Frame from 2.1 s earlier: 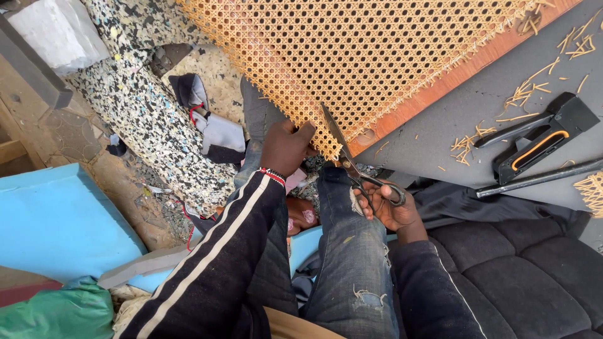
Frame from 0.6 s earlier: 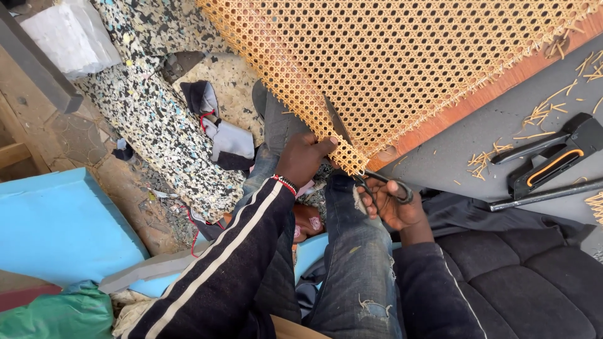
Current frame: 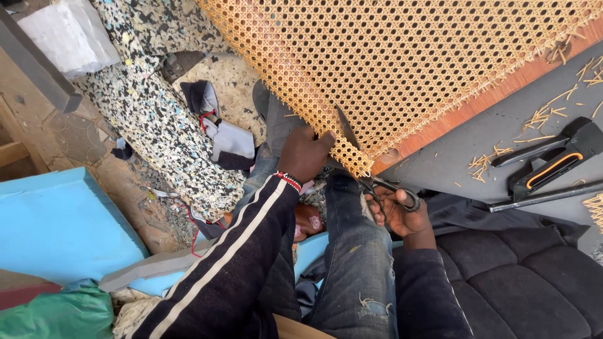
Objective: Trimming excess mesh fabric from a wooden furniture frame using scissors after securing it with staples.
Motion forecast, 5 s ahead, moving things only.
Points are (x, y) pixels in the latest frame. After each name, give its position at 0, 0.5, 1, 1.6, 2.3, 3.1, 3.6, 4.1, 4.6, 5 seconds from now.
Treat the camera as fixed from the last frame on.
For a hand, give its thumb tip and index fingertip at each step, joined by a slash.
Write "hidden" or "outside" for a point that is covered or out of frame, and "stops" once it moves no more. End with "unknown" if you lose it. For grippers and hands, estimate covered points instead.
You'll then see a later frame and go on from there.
large black-handled scissors: (368, 177) (367, 176) (369, 177) (371, 172) (368, 171) (365, 169) (363, 170) (396, 207) (389, 160) (384, 159)
wooden frame with woven cane mesh: (389, 57) (390, 61) (392, 53) (393, 55) (396, 52) (396, 53) (397, 52) (396, 40) (394, 40) (390, 39)
left hand: (329, 129)/(317, 149) (327, 128)/(313, 149) (327, 130)/(311, 151) (330, 128)/(311, 149) (333, 98)/(329, 138) (321, 110)/(305, 136) (330, 109)/(311, 137) (333, 115)/(339, 134) (327, 113)/(336, 134) (327, 113)/(340, 134)
right hand: (401, 192)/(368, 193) (394, 193)/(370, 192) (395, 191)/(373, 193) (392, 184)/(372, 183) (390, 182)/(364, 187) (392, 178)/(369, 182) (386, 186)/(364, 183) (398, 253)/(421, 225) (379, 197)/(410, 170) (380, 196)/(407, 169)

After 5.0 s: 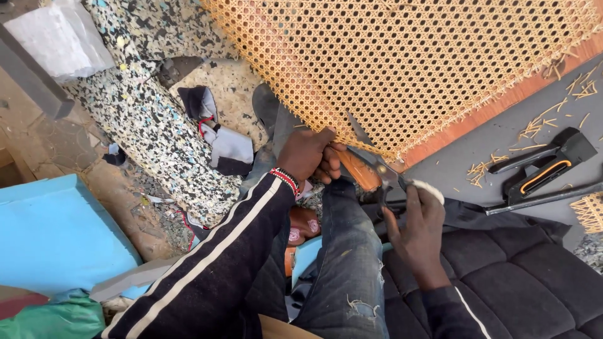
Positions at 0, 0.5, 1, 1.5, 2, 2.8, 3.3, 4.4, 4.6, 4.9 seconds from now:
large black-handled scissors: (385, 172) (362, 156) (362, 160) (358, 159) (355, 149) (355, 152) (345, 141) (350, 139) (348, 138) (341, 131)
wooden frame with woven cane mesh: (394, 62) (399, 59) (396, 60) (396, 59) (392, 54) (393, 53) (391, 44) (390, 40) stops
left hand: (332, 131)/(344, 149) (331, 131)/(338, 150) (340, 128)/(342, 152) (312, 108)/(323, 136) (321, 109)/(332, 134) (308, 118)/(316, 135) (317, 98)/(321, 130) (306, 100)/(305, 129) (298, 72)/(291, 108) (297, 86)/(293, 110)
right hand: (381, 207)/(407, 182) (360, 194)/(390, 171) (364, 192)/(385, 175) (355, 190)/(385, 171) (347, 187)/(383, 162) (356, 188)/(381, 161) (337, 182)/(376, 151) (349, 173)/(373, 153) (338, 171)/(372, 151) (331, 173)/(365, 148)

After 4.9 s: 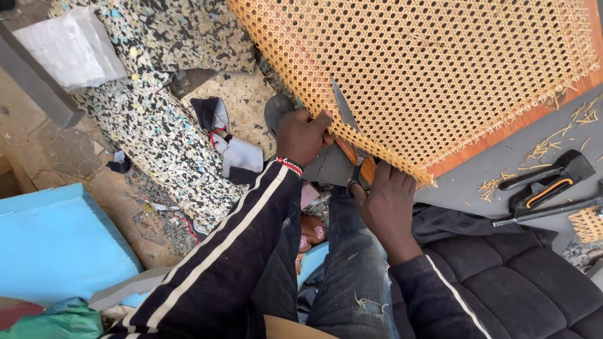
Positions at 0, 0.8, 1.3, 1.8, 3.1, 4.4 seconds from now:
large black-handled scissors: (360, 151) (357, 147) (353, 139) (352, 139) (339, 129) (332, 113)
wooden frame with woven cane mesh: (415, 73) (411, 72) (409, 69) (406, 66) (404, 65) (410, 56)
left hand: (326, 112)/(321, 135) (311, 95)/(312, 122) (311, 97)/(315, 121) (306, 82)/(308, 112) (304, 82)/(315, 107) (291, 74)/(298, 90)
right hand: (350, 190)/(383, 167) (348, 181)/(379, 160) (349, 181)/(373, 159) (348, 179)/(372, 161) (326, 170)/(357, 151) (326, 158)/(353, 132)

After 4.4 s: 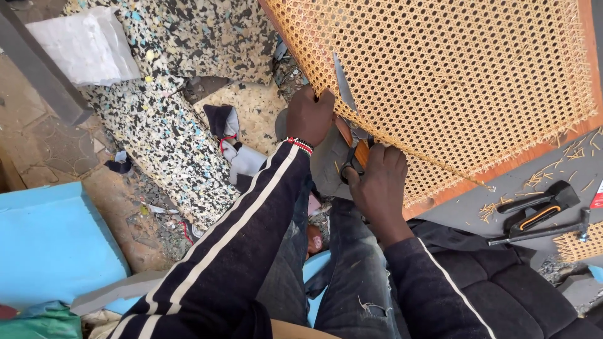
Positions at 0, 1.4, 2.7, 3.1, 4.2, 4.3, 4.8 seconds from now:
large black-handled scissors: (356, 132) (353, 123) (337, 97) (343, 105) (387, 165) (387, 164) (378, 163)
wooden frame with woven cane mesh: (433, 87) (431, 63) (429, 51) (424, 47) (460, 90) (457, 89) (453, 88)
left hand: (320, 93)/(324, 107) (323, 78)/(324, 98) (299, 55)/(305, 72) (301, 63)/(309, 78) (348, 145)/(348, 163) (349, 146)/(343, 161) (352, 142)/(341, 150)
right hand: (347, 172)/(375, 150) (352, 159)/(367, 152) (330, 125)/(354, 115) (340, 138)/(365, 134) (390, 195)/(415, 176) (396, 192)/(413, 175) (381, 191)/(404, 178)

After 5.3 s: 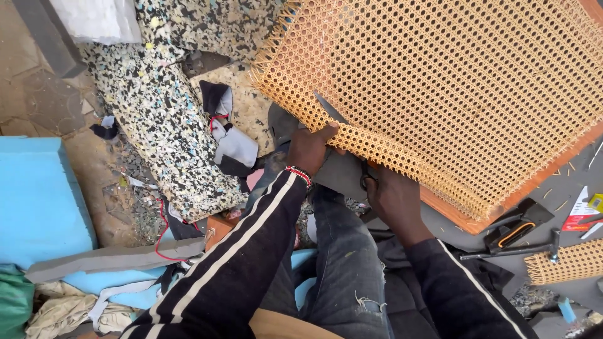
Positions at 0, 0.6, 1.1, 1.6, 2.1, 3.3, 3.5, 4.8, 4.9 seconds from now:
large black-handled scissors: (357, 151) (349, 142) (348, 142) (335, 137) (332, 131) (321, 131) (321, 130) (315, 111) (316, 111)
wooden frame with woven cane mesh: (445, 89) (442, 85) (445, 80) (447, 78) (446, 59) (447, 60) (450, 59) (450, 72) (452, 72)
left hand: (344, 125)/(335, 141) (340, 125)/(335, 146) (302, 93)/(306, 115) (301, 104)/(293, 119) (285, 68)/(275, 81) (290, 69)/(289, 89) (281, 68)/(279, 88) (288, 87)/(288, 99) (288, 88)/(289, 100)
right hand: (365, 176)/(377, 175) (350, 170)/(362, 167) (343, 180)/(368, 159) (320, 172)/(351, 154) (315, 170)/(346, 158) (300, 164)/(327, 158) (301, 162)/(328, 157) (294, 137)/(317, 135) (293, 139)/(319, 135)

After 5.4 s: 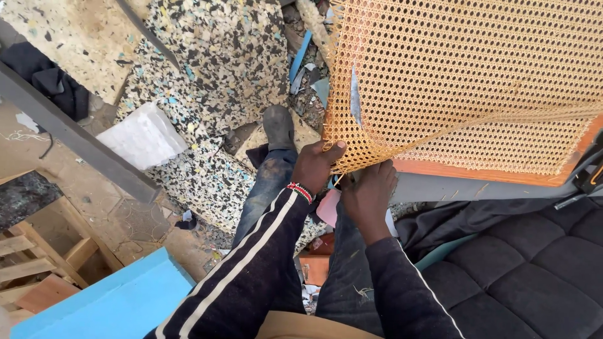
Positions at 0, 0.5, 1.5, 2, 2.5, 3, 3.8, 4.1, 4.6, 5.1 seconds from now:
large black-handled scissors: (359, 146) (360, 141) (378, 201) (374, 197) (368, 192) (362, 184) (360, 176) (360, 176) (354, 162) (352, 163)
wooden frame with woven cane mesh: (471, 70) (480, 63) (471, 105) (467, 101) (468, 98) (467, 98) (466, 98) (466, 97) (467, 94) (468, 92)
left hand: (336, 144)/(336, 150) (348, 52)/(310, 72) (338, 169)/(333, 182) (341, 172)/(336, 182) (340, 173)/(340, 183) (346, 170)/(344, 187) (338, 147)/(334, 163) (340, 147)/(329, 165) (340, 149)/(340, 170) (341, 149)/(342, 169)
right hand: (346, 178)/(378, 153) (344, 174)/(366, 162) (372, 230)/(393, 210) (374, 230)/(387, 214) (360, 226)/(386, 203) (342, 216)/(380, 200) (337, 200)/(387, 192) (343, 210)/(383, 190) (335, 212)/(384, 193) (343, 207)/(345, 203)

